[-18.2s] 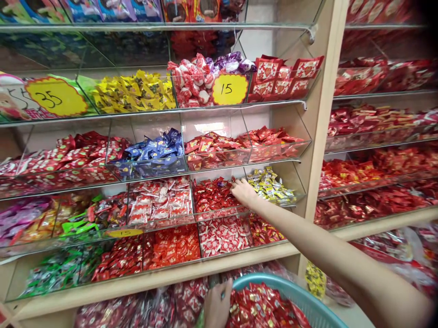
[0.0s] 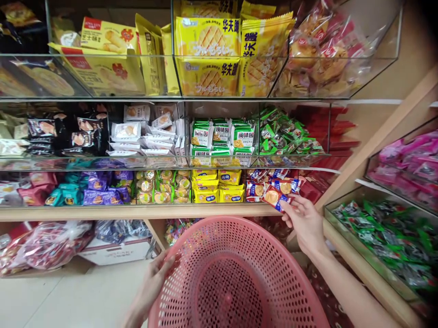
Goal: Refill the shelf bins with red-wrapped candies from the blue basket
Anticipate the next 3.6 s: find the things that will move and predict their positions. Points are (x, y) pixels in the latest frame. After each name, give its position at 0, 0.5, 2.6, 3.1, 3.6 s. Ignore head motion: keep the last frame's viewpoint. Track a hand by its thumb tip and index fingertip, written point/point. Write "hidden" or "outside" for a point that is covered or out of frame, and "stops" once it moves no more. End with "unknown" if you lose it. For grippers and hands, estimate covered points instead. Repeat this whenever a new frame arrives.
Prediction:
pink plastic basket: (231, 281) (241, 293) (241, 248) stops
red and blue biscuit packet: (276, 198) (237, 270) (230, 255) stops
right hand: (281, 200)/(288, 197) (233, 265)/(236, 256) (280, 189)/(271, 176) (280, 188)/(276, 181) (264, 213)/(265, 205)

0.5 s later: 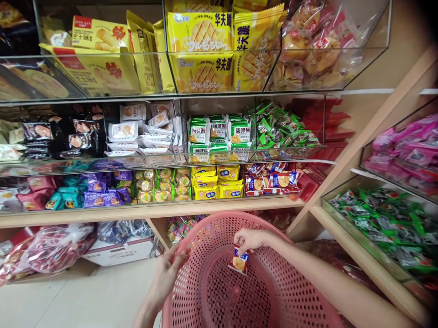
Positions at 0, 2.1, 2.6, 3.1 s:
pink plastic basket: (243, 278) (241, 237) stops
red and blue biscuit packet: (239, 261) (231, 248) stops
right hand: (235, 257)/(237, 249) (278, 182)/(268, 170) (277, 181)/(274, 175) (263, 205)/(263, 198)

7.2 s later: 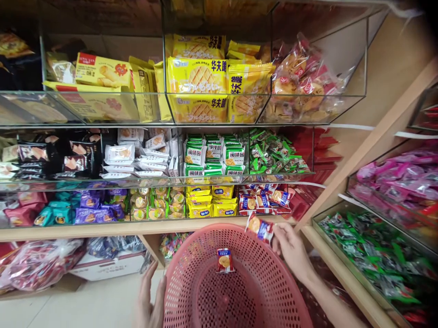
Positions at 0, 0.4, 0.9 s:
red and blue biscuit packet: (260, 228) (238, 307) (226, 269)
left hand: (172, 274)/(167, 259) (239, 308)/(243, 279) (228, 264)/(228, 264)
right hand: (272, 227)/(271, 231) (236, 283)/(241, 287) (239, 253)/(240, 258)

